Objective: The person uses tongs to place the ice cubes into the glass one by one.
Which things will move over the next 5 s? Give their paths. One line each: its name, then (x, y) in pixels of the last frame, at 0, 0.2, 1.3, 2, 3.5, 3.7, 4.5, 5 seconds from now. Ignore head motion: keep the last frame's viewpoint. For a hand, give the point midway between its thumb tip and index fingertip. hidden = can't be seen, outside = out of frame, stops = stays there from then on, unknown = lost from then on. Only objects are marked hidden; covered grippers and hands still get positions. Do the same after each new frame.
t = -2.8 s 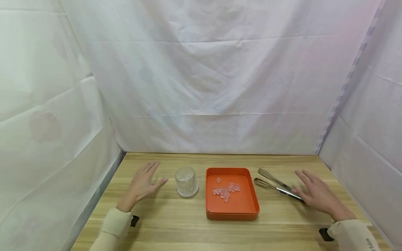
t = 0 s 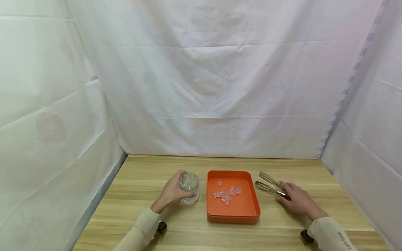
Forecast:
metal tongs: (287, 193) (287, 193) (287, 193) (287, 188) (250, 188) (248, 189) (246, 193) (245, 194)
left hand: (191, 185) (191, 186) (192, 189) (193, 190) (194, 191) stops
right hand: (280, 192) (279, 191) (280, 192) (281, 185) (241, 190) (239, 191) (237, 197) (237, 198)

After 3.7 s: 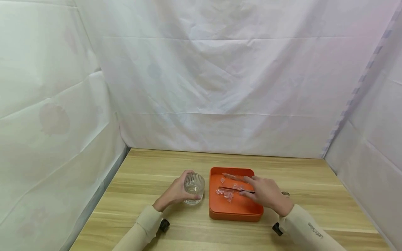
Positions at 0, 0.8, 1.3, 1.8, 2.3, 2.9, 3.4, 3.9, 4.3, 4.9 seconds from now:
metal tongs: (252, 188) (250, 191) (249, 192) (249, 191) (251, 188) (254, 183) (254, 179) (251, 175) (246, 173) (237, 173)
clear ice cube: hidden hidden hidden hidden (227, 184) (228, 181) (227, 176) (224, 172) (218, 171) (210, 171)
right hand: (242, 189) (240, 194) (240, 196) (241, 196) (244, 192) (246, 187) (245, 182) (242, 179) (236, 177) (227, 176)

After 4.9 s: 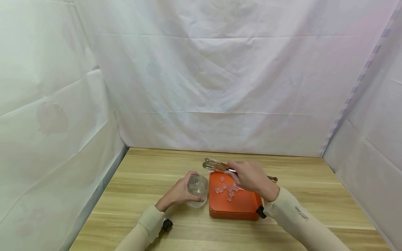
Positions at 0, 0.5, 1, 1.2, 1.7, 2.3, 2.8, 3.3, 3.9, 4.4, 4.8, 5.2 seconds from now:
metal tongs: (237, 172) (228, 175) (226, 178) (226, 178) (226, 178) (227, 177) (229, 178) (234, 177) (247, 176) (251, 181) (252, 183) (252, 185)
clear ice cube: (210, 169) (201, 176) hidden hidden hidden hidden hidden hidden hidden hidden hidden hidden
right hand: (228, 175) (219, 180) (216, 182) (217, 183) (217, 184) (218, 182) (218, 181) (223, 177) (236, 177) (242, 184) (244, 187) (242, 189)

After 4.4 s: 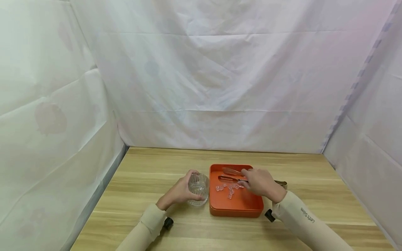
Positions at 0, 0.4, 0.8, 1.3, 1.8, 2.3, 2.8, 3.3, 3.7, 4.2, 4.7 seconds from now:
right hand: (242, 182) (244, 185) (242, 187) (240, 189) (240, 190) (239, 190) (239, 191) (240, 190) (242, 187) (244, 184) (244, 180)

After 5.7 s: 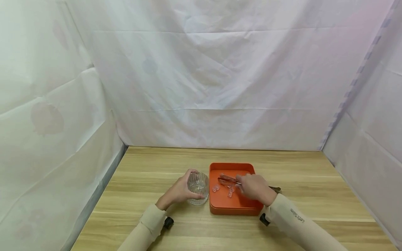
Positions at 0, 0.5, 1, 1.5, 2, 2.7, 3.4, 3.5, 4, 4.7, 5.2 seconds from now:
metal tongs: (248, 185) (247, 183) (246, 182) (246, 182) (253, 184) (253, 180) (253, 176) (251, 175) (249, 173) (240, 174) (236, 175)
clear ice cube: hidden hidden hidden hidden (228, 181) (226, 175) (225, 166) (223, 165) (219, 163) (209, 164) (205, 166)
right hand: (238, 188) (237, 187) (236, 186) (236, 186) (244, 189) (243, 184) (242, 178) (242, 177) (238, 175) (228, 176) (225, 178)

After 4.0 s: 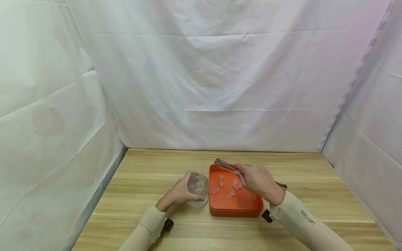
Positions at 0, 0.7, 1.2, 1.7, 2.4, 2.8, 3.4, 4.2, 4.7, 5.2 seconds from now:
metal tongs: (248, 174) (239, 175) (236, 176) (231, 178) (229, 179) (233, 177) (240, 177) (245, 176) (246, 181) (246, 182)
clear ice cube: (219, 164) (208, 165) (204, 167) (200, 170) hidden hidden hidden hidden hidden hidden
right hand: (237, 176) (227, 177) (224, 179) (220, 181) (218, 183) (223, 181) (228, 179) (234, 179) (236, 184) (237, 188)

